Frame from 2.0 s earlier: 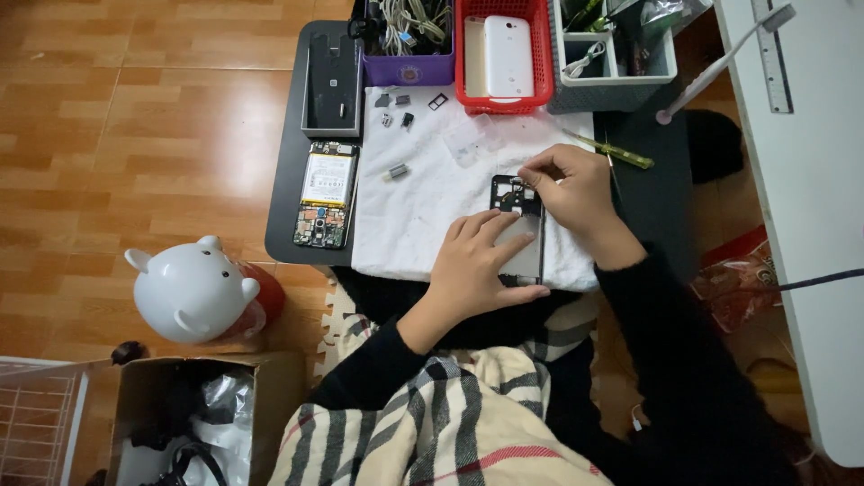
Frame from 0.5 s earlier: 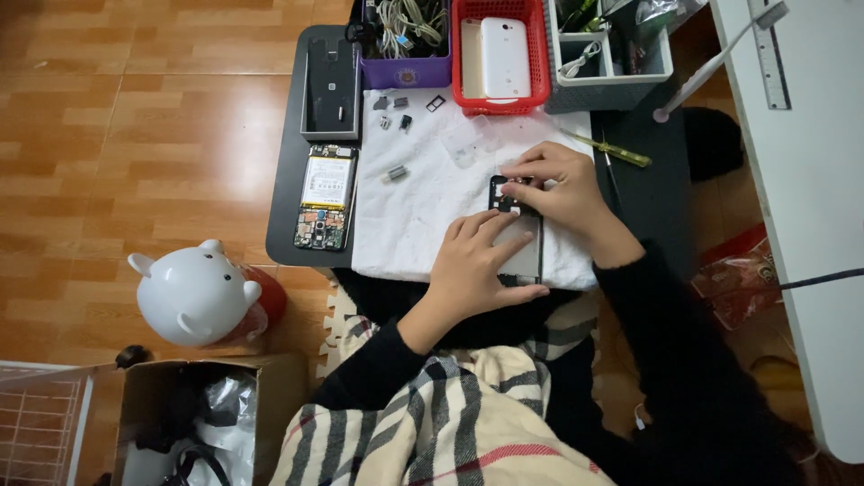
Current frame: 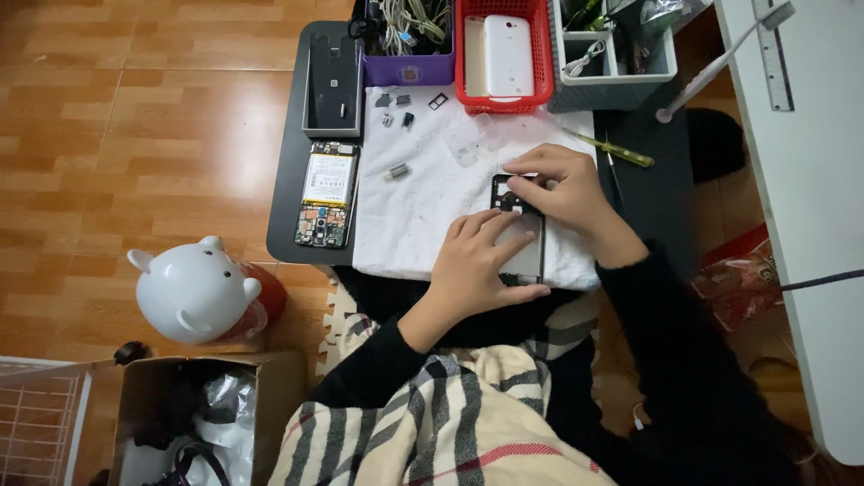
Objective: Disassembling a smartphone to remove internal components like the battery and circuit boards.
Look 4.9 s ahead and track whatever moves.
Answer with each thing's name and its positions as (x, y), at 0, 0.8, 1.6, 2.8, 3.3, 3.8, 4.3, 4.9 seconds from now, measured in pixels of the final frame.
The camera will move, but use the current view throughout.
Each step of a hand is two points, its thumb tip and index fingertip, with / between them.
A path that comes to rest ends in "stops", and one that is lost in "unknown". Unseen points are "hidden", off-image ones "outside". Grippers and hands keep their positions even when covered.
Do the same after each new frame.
left hand: (546, 288)/(532, 237) (548, 289)/(532, 237) (548, 289)/(533, 236) (502, 204)/(503, 204) (466, 160)/(468, 156) (482, 173)/(477, 163) (506, 228)/(498, 210) (510, 205)/(509, 188)
right hand: (510, 181)/(506, 165) (511, 177)/(505, 174) (517, 167)/(508, 168) (523, 164)/(524, 159) (533, 151)/(534, 145) (528, 158)/(528, 152) (528, 162)/(521, 160) (526, 166)/(517, 164)

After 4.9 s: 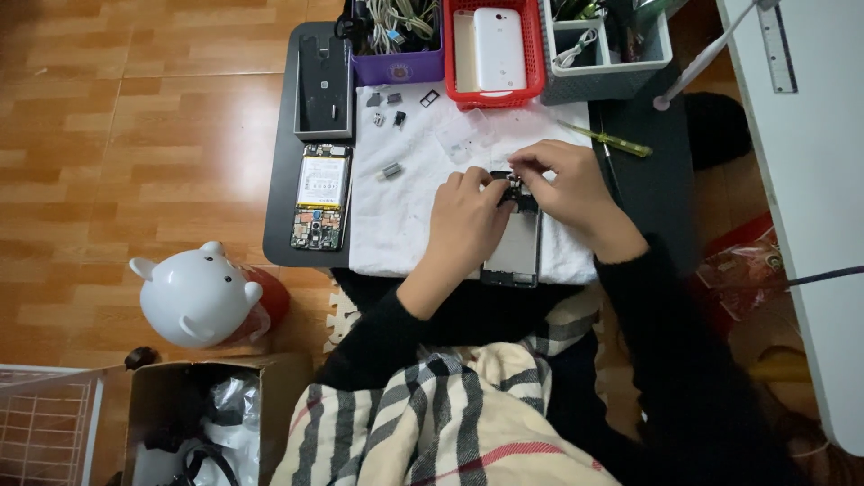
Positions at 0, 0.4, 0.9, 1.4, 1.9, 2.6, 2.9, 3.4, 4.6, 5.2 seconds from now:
small precision screwdriver: (518, 171) (529, 163) (532, 160) (533, 158) (533, 159) (529, 165) stops
left hand: (505, 202)/(503, 185) (511, 199)/(512, 191) (516, 194)/(516, 192) (406, 118)/(409, 123) (417, 118)/(427, 116) (531, 299)/(526, 240) (531, 300)/(527, 241) (532, 299)/(527, 242) (551, 311)/(542, 269) (554, 277)/(552, 248)
right hand: (518, 162)/(509, 161) (536, 149)/(524, 149) (538, 146)/(525, 146) (542, 143)/(528, 141) (538, 151)/(530, 147) (533, 151)/(527, 152) (532, 152)/(526, 155) (531, 154)/(525, 155) (514, 173)/(511, 166) (514, 172)/(512, 157)

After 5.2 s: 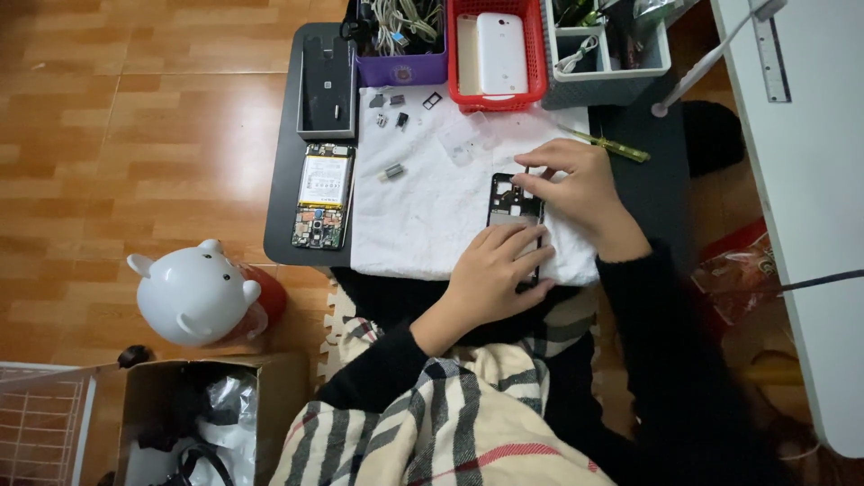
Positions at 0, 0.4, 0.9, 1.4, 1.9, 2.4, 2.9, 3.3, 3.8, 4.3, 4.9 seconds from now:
left hand: (553, 278)/(552, 249) (551, 279)/(552, 250) (550, 280)/(551, 250) (551, 280)/(552, 249) (552, 280)/(550, 250) (552, 280)/(551, 250) (551, 279)/(550, 250) (552, 280)/(552, 250) (553, 281)/(552, 249) (513, 210)/(502, 199) (503, 203)/(504, 201)
right hand: (515, 174)/(514, 158) (528, 165)/(518, 162) (503, 177)/(504, 165) (526, 159)/(512, 152) (525, 161)/(509, 150) (527, 160)/(509, 147) (528, 162)/(511, 146) (528, 160)/(518, 142) (539, 156)/(521, 142) (524, 173)/(517, 155) (522, 172)/(516, 158)

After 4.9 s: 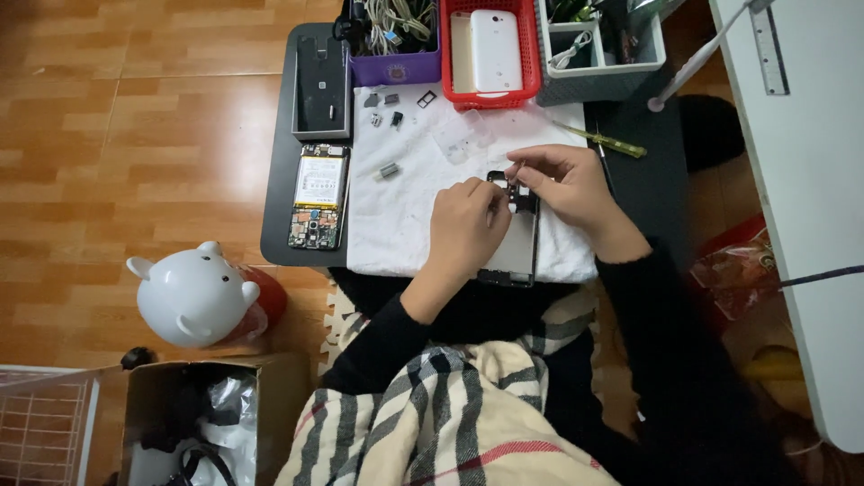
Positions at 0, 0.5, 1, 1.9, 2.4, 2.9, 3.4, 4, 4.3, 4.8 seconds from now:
left hand: (498, 201)/(498, 198) (506, 199)/(501, 195) (468, 150)/(468, 152) (494, 224)/(497, 212) stops
right hand: (515, 169)/(510, 156) (516, 173)/(509, 158) (523, 161)/(517, 149) (514, 162)/(506, 154) (511, 163)/(504, 158) (510, 160)/(502, 159) (491, 173)/(490, 169) (500, 166)/(492, 152) (497, 171)/(486, 159) (494, 172)/(486, 158)

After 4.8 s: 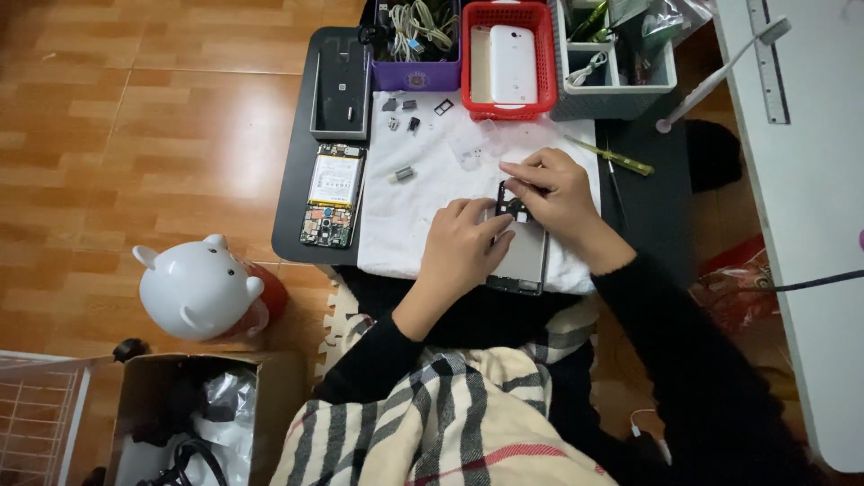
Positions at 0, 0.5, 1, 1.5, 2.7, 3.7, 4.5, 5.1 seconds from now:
small precision screwdriver: (517, 181) (518, 177) (525, 170) (527, 174) (524, 185) (530, 181) (546, 169) (560, 161)
tiny metal phone part: hidden hidden hidden hidden hidden (493, 186) (473, 195) (476, 193)
left hand: (506, 232)/(509, 219) (507, 232)/(508, 219) (506, 233)/(509, 218) (506, 233)/(509, 220) (505, 233)/(509, 219) (492, 190)/(494, 183) (461, 204)/(472, 195) (471, 202)/(472, 195)
right hand: (508, 178)/(502, 165) (510, 178)/(502, 161) (524, 163)/(515, 154) (527, 158)/(522, 156) (521, 179)/(527, 178) (534, 167)/(513, 170) (599, 136)/(521, 147) (603, 131)/(535, 137)

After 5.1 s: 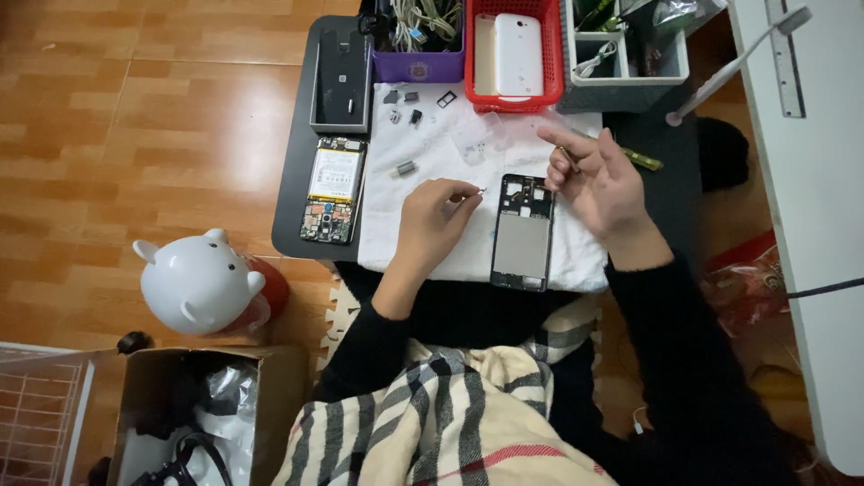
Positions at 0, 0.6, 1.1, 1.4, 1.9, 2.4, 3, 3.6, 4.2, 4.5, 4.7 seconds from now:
small precision screwdriver: (567, 158) (566, 163) (569, 154) (567, 156) hidden hidden hidden hidden (496, 145) (497, 147) (500, 139)
tiny metal phone part: (481, 190) (483, 194) (466, 178) (467, 181) hidden hidden hidden hidden (467, 184) (464, 185) (459, 184)
left hand: (475, 200)/(477, 192) (484, 206)/(478, 201) (466, 188)/(461, 179) (470, 189)/(462, 185) (471, 197)/(471, 195) (472, 199)/(472, 196) (476, 203)/(475, 188) (471, 200)/(471, 201) (465, 187)/(467, 186) (461, 188)/(465, 188) (456, 186)/(464, 189)
right hand: (612, 128)/(541, 133) (563, 160)/(549, 139) (572, 154)/(561, 135) (563, 150)/(561, 138) (520, 185)/(519, 180) (516, 178)/(521, 178) (498, 180)/(506, 181) (541, 80)/(547, 84) (482, 144)/(489, 143) (483, 144)/(486, 143) (487, 133)/(487, 131)

